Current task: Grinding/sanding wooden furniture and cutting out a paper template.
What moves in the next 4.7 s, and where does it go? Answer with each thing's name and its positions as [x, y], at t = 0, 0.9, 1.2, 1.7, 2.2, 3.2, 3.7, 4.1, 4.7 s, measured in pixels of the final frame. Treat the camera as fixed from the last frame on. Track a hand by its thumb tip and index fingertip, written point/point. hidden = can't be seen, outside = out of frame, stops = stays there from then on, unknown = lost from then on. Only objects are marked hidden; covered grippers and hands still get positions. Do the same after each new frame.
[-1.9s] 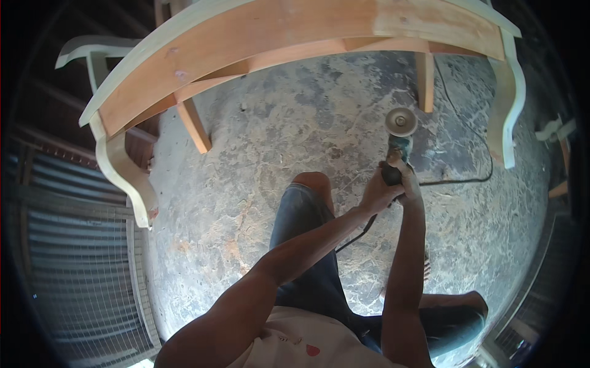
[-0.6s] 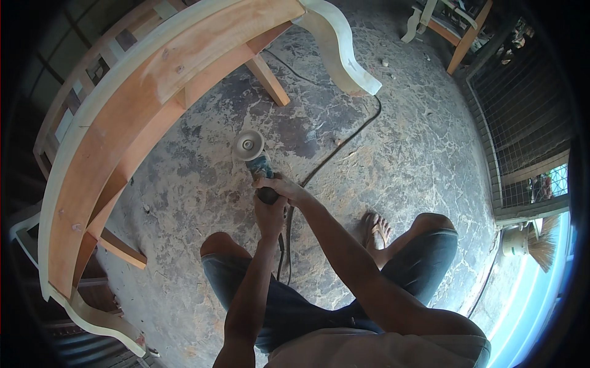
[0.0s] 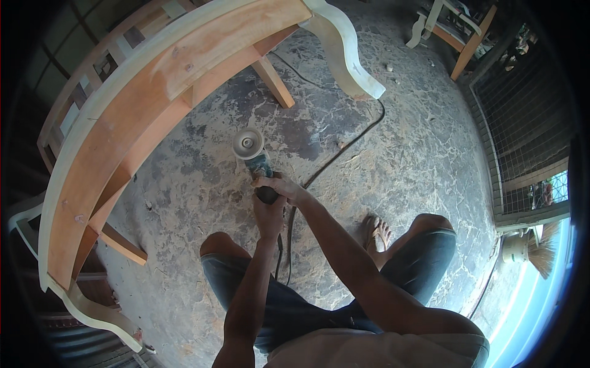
angle grinder: [258, 167] [263, 165] [259, 166] [260, 165] [260, 164] [267, 162] [267, 162] [267, 162] [268, 176]
worn sanding disc: [247, 143] [253, 139] [249, 141] [250, 139] [252, 135] [261, 133] [262, 133] [261, 133] [260, 150]
left hand: [285, 194]/[273, 188] [288, 193]/[272, 187] [285, 193]/[271, 187] [286, 191]/[269, 188] [285, 190]/[263, 184] [292, 189]/[268, 184] [291, 190]/[268, 184] [291, 190]/[267, 182] [288, 212]/[272, 204]

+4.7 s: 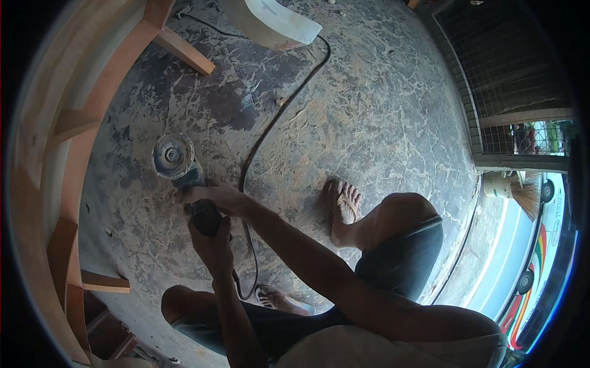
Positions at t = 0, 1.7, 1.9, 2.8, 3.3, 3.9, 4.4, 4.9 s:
right hand: [186, 194]/[183, 190] [515, 132]/[511, 135] [512, 119]/[510, 124] outside outside outside unknown

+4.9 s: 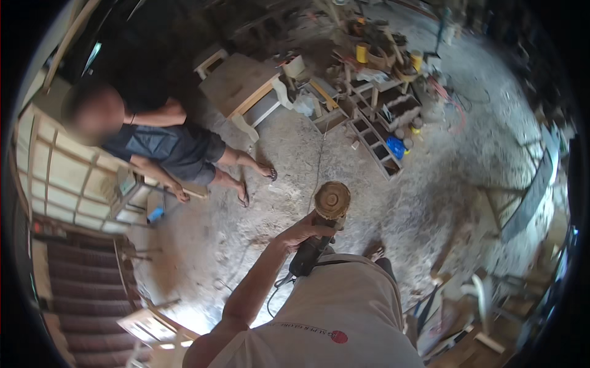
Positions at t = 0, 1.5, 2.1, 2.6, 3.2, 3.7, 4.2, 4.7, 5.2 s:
angle grinder: [316, 236] [351, 203] [450, 228] [519, 182] [542, 154] [525, 177] [526, 183] [530, 189] [535, 189]
worn sanding disc: [332, 200] [318, 254] [461, 273] [539, 189] [556, 159] [532, 200] [532, 208] [533, 215] [532, 214]
left hand: [333, 232]/[337, 213] [348, 205]/[323, 201] [453, 253]/[439, 252] [527, 191]/[522, 198] [547, 161]/[551, 161] [524, 188]/[524, 198] [526, 199]/[524, 211] [533, 198]/[525, 211] [535, 201]/[531, 215]
right hand: [407, 303]/[406, 304] [375, 140]/[377, 140] [417, 198]/[412, 202] [422, 179]/[413, 179] [465, 186]/[459, 190] [538, 194]/[532, 212] [536, 205]/[536, 212] [530, 221]/[538, 223] [541, 204]/[537, 212]

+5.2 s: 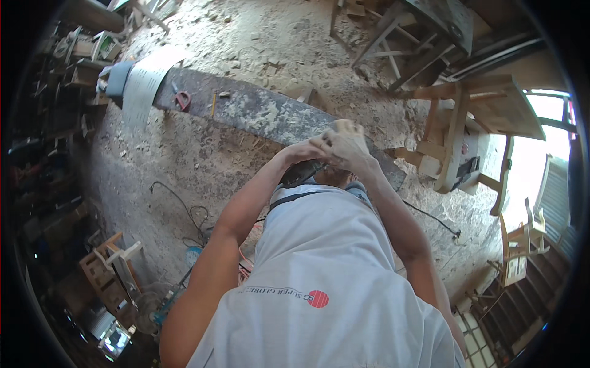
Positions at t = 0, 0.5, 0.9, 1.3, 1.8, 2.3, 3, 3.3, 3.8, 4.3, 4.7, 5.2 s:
angle grinder: [309, 168] [308, 157] [309, 156] [306, 148] [311, 145] [310, 139] [311, 128] [308, 129] [304, 134] stops
worn sanding disc: [354, 153] [341, 141] [343, 144] [334, 141] [332, 143] [336, 145] [341, 148] [337, 148] [331, 149] [341, 151] [340, 151] [298, 166]
left hand: [333, 160]/[339, 137] [330, 160]/[338, 139] [326, 162]/[335, 142] [317, 154]/[329, 141] [321, 155]/[334, 137] [319, 149]/[327, 129] [306, 141]/[306, 120] [303, 142]/[300, 120] [328, 165]/[327, 141] [340, 163]/[338, 139] [342, 161]/[336, 139] [303, 175]/[296, 158]
right hand: [323, 138]/[330, 129] [344, 143]/[344, 131] [346, 150]/[351, 146] [335, 145]/[344, 130] [331, 145]/[334, 135] [347, 140]/[350, 137] [343, 153]/[352, 147] [339, 154]/[342, 148] [337, 152]/[340, 146] [355, 156]/[356, 149] [362, 159]/[364, 153] [356, 159]/[358, 154]

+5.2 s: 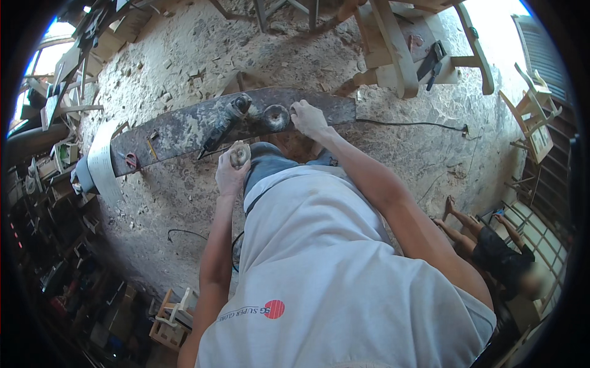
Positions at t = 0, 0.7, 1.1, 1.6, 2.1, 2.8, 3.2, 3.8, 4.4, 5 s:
dusty grey disc: [276, 117] [276, 117] [276, 117] [276, 117] [276, 117] [276, 117] [276, 117] [276, 117] [273, 108] [311, 102]
sandpaper sheet with printed back: [102, 161] [102, 161] [102, 161] [102, 161] [102, 161] [50, 173] [138, 116] [191, 121] [187, 124] [187, 124]
left hand: [249, 161]/[235, 150] [221, 184]/[207, 177] [211, 195]/[203, 193] [180, 221]/[186, 222] [125, 192]/[134, 192] [62, 201]/[60, 199] [140, 183]/[145, 175] [178, 170]/[188, 171] [186, 208]/[189, 208] [188, 211]/[191, 209]
right hand: [292, 115]/[293, 109] [283, 110]/[286, 99] [282, 108]/[283, 95] [301, 100]/[303, 88] [320, 214]/[327, 217] [230, 168]/[239, 158] [189, 164]/[193, 163] [277, 142]/[290, 135] [270, 116]/[285, 93] [301, 104]/[326, 86]

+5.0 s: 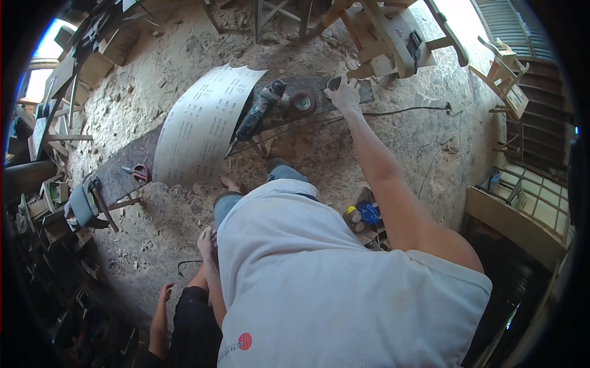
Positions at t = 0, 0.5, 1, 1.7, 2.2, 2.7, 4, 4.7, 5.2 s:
black backing pad: [301, 102] [302, 104] [314, 125] [229, 171] [197, 144] [188, 140] [191, 145] stops
sandpaper sheet with printed back: [203, 124] [203, 124] [203, 124] [203, 124] [181, 125] [196, 103] [194, 128] [188, 128] [193, 132]
left hand: [210, 226]/[212, 224] [207, 224]/[208, 224] [155, 192]/[156, 195] [147, 177]/[146, 180] [136, 147]/[138, 145] [162, 153]/[165, 154] [159, 176]/[162, 176] [159, 166]/[160, 163] [152, 162]/[152, 158]
right hand: [324, 90]/[343, 73] [302, 113]/[301, 93] [320, 114]/[320, 111] [229, 163]/[231, 164] [201, 133]/[199, 135] [192, 131]/[190, 131] [199, 137]/[196, 137] stops

